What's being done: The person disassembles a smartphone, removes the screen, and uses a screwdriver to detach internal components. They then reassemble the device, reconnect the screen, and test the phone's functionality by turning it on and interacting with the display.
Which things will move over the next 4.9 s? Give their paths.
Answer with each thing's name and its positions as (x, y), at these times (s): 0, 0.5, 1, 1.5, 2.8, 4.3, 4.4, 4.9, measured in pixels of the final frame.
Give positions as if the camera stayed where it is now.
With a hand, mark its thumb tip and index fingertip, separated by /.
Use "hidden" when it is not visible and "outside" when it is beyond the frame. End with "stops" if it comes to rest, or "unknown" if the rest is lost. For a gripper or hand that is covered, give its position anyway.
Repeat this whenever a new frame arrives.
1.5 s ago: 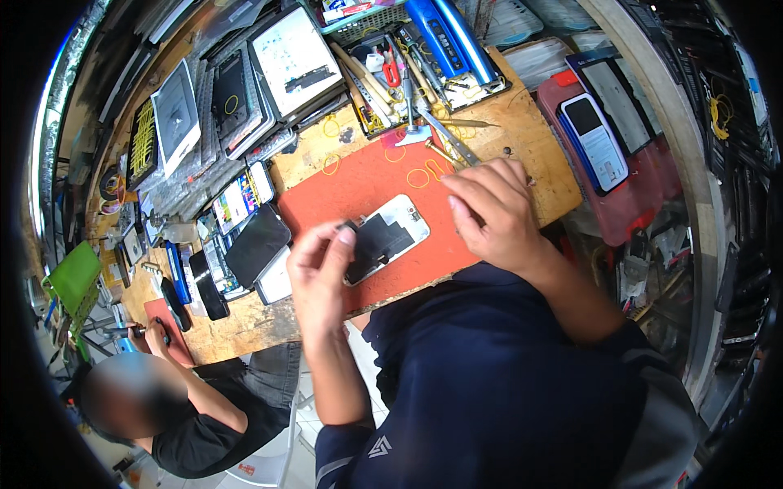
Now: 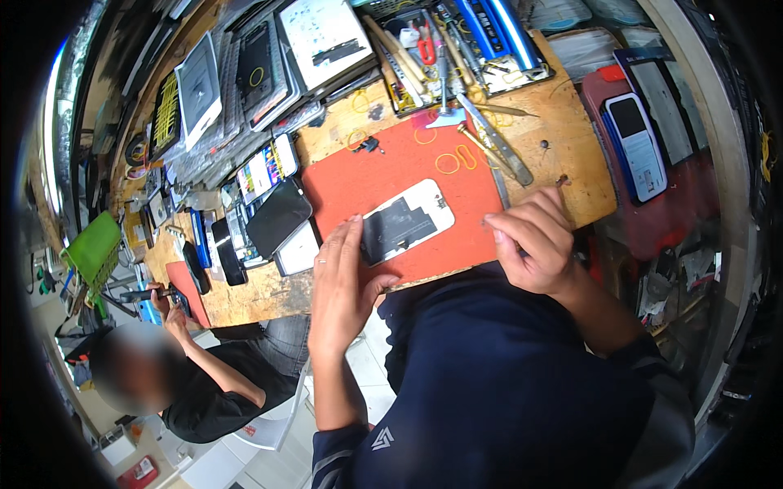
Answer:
phone screen with yellowish rim: (405, 222) (402, 223) (440, 204) (439, 209) (438, 254) (430, 220) stops
left hand: (386, 275)/(352, 216) (401, 274)/(310, 235) (374, 273)/(333, 225) (374, 280)/(346, 236) (401, 282)/(370, 227) (390, 275)/(361, 213) (389, 275)/(361, 213) (387, 268)/(361, 214)
right hand: (499, 227)/(491, 216) (457, 262)/(455, 249) (434, 259)/(428, 255) (436, 265)/(429, 261) (428, 289)/(428, 282) (425, 274)/(423, 270) stops

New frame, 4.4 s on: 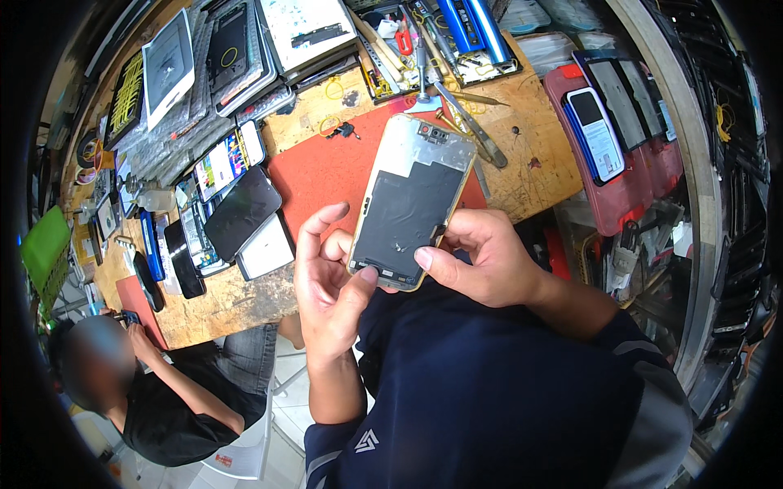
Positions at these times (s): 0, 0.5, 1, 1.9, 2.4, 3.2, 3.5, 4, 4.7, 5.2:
phone screen with yellowish rim: (412, 204) (415, 204) (405, 219) (413, 206) (408, 201) (388, 177) (384, 173) (389, 173) (399, 210) (397, 221)
left hand: (375, 262)/(337, 200) (374, 254)/(338, 201) (367, 255)/(338, 203) (343, 247)/(341, 205) (341, 251)/(354, 237) (349, 240)/(347, 229) (372, 246)/(361, 242) (408, 252)/(397, 251) (307, 223)/(291, 198) (326, 220)/(321, 210)
right hand: (415, 257)/(411, 254) (418, 257)/(410, 252) (418, 245)/(409, 255) (421, 244)/(415, 252) (418, 242)/(409, 244) (405, 245)/(403, 252) (398, 235)/(387, 202) (400, 247)/(380, 211) (486, 212)/(398, 216) (490, 219)/(400, 224)

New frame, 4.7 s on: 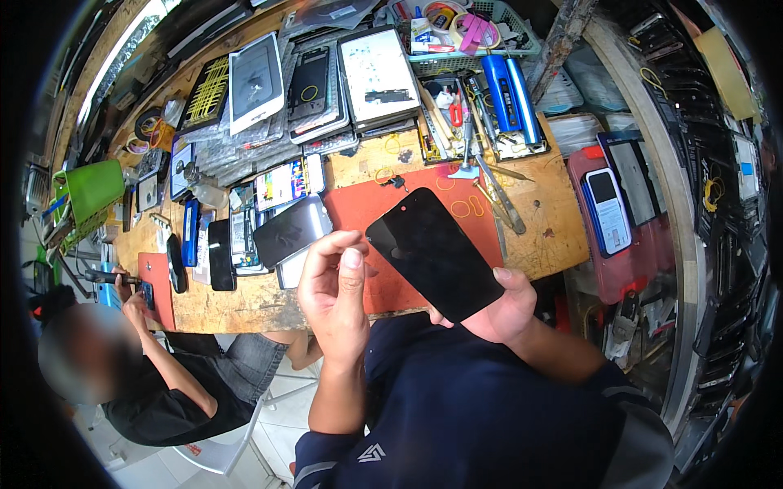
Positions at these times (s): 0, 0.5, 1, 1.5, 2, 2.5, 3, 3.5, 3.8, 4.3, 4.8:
phone screen with yellowish rim: (434, 254) (432, 262) (428, 264) (447, 238) (339, 73) (319, 73) stops
smartphone body: (292, 232) (292, 232) (292, 232) (292, 232) (292, 232) (292, 232) (301, 228) (374, 260) (425, 268) (419, 273) (415, 273)
phone screen with yellow sticker: (292, 231) (292, 231) (292, 231) (292, 231) (292, 231) (292, 231) (301, 227) (373, 259) (426, 267) (419, 272) (415, 272)
left hand: (357, 250)/(348, 227) (374, 251)/(370, 243) (351, 241)/(365, 248) (338, 259)/(348, 274) (380, 279)/(378, 281) (375, 291)/(375, 299) (301, 262)/(282, 200) (367, 296)/(337, 223) (412, 308)/(383, 238) (390, 322)/(343, 255) (397, 321)/(342, 270)
right hand: (501, 268)/(431, 260) (504, 274)/(431, 267) (495, 275)/(422, 273) (489, 278)/(440, 258) (345, 104)/(375, 76) (338, 139)/(358, 110) (492, 244)/(497, 234) (477, 261)/(481, 229) (445, 293)/(442, 220) (449, 287)/(442, 214) (400, 356)/(384, 312)

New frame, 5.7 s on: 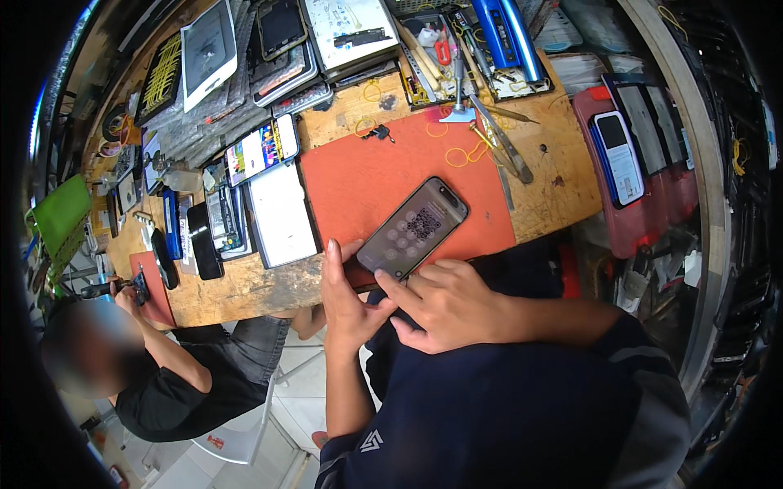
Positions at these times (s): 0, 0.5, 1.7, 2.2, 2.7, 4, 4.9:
left hand: (400, 287)/(327, 238) (400, 286)/(327, 238) (401, 288)/(327, 239) (397, 285)/(326, 237) (397, 284)/(328, 236) (396, 285)/(327, 237) (394, 278)/(357, 219)
right hand: (400, 322)/(385, 274) (421, 323)/(407, 284) (415, 315)/(395, 263) (428, 294)/(418, 243) (433, 257)/(430, 195) (438, 295)/(416, 244) (471, 231)/(469, 170)

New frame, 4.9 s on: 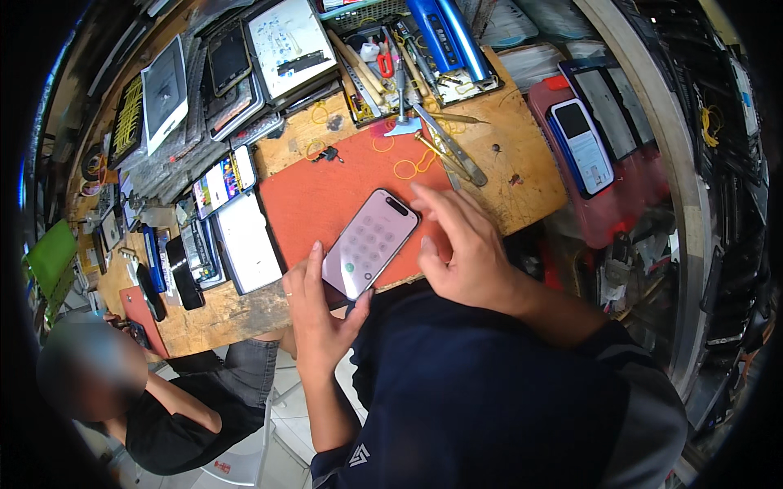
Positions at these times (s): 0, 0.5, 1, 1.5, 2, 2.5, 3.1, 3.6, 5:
phone screen with yellow sticker: (371, 244) (367, 245) (369, 246) (346, 236) (332, 221) (336, 221) (338, 219) (337, 220) (307, 210)
left hand: (363, 293)/(316, 241) (367, 305)/(334, 246) (360, 304)/(333, 243) (328, 285)/(325, 255) (295, 268)/(287, 240) (296, 270)/(292, 241) (299, 271)/(295, 241) (300, 269)/(292, 241) (304, 269)/(298, 255)
right hand: (428, 241)/(417, 182) (422, 233)/(403, 181) (434, 217)/(420, 162) (435, 214)/(432, 200) (379, 233)/(377, 229) (373, 311)/(361, 250) (372, 308)/(368, 249) (371, 285)/(373, 251) (331, 247)/(329, 224)

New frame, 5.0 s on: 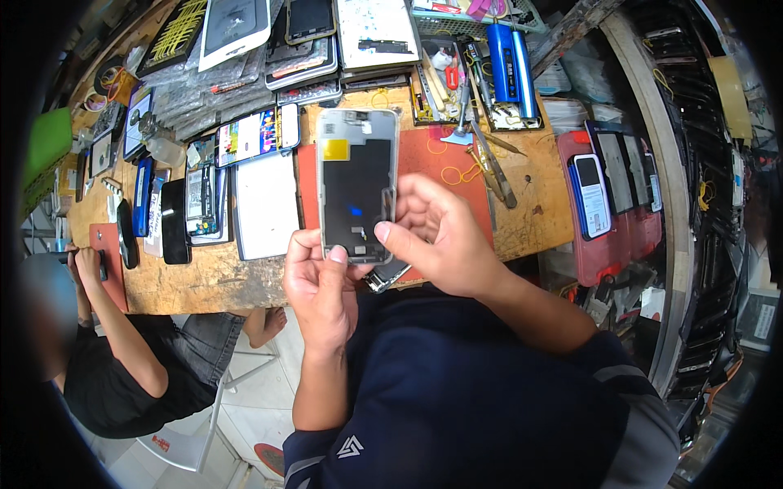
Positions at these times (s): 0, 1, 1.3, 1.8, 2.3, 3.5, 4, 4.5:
small black sensor flex cable: (381, 140) (381, 140) (381, 140) (381, 140) (381, 140) (402, 224) (422, 203) hidden
smartphone body: (387, 274) (387, 274) (387, 274) (387, 274) (412, 232) (332, 209) stops
phone screen with yellow sticker: (357, 186) (378, 190) (413, 162) (503, 159) (483, 181) (429, 221) (429, 221) (427, 231)
left hand: (334, 245)/(329, 230) (355, 262)/(364, 258) (418, 330)/(418, 334) (430, 319)/(422, 321) (400, 265)/(375, 216) (404, 234)/(368, 205) (399, 238)/(377, 212) (392, 240)/(391, 214)
right hand: (376, 229)/(376, 206) (395, 224)/(393, 226) (422, 191)/(423, 197) (506, 179)/(504, 186) (495, 198)/(490, 186) (416, 225)/(415, 217) (426, 200)/(438, 206) (420, 191)/(437, 195)

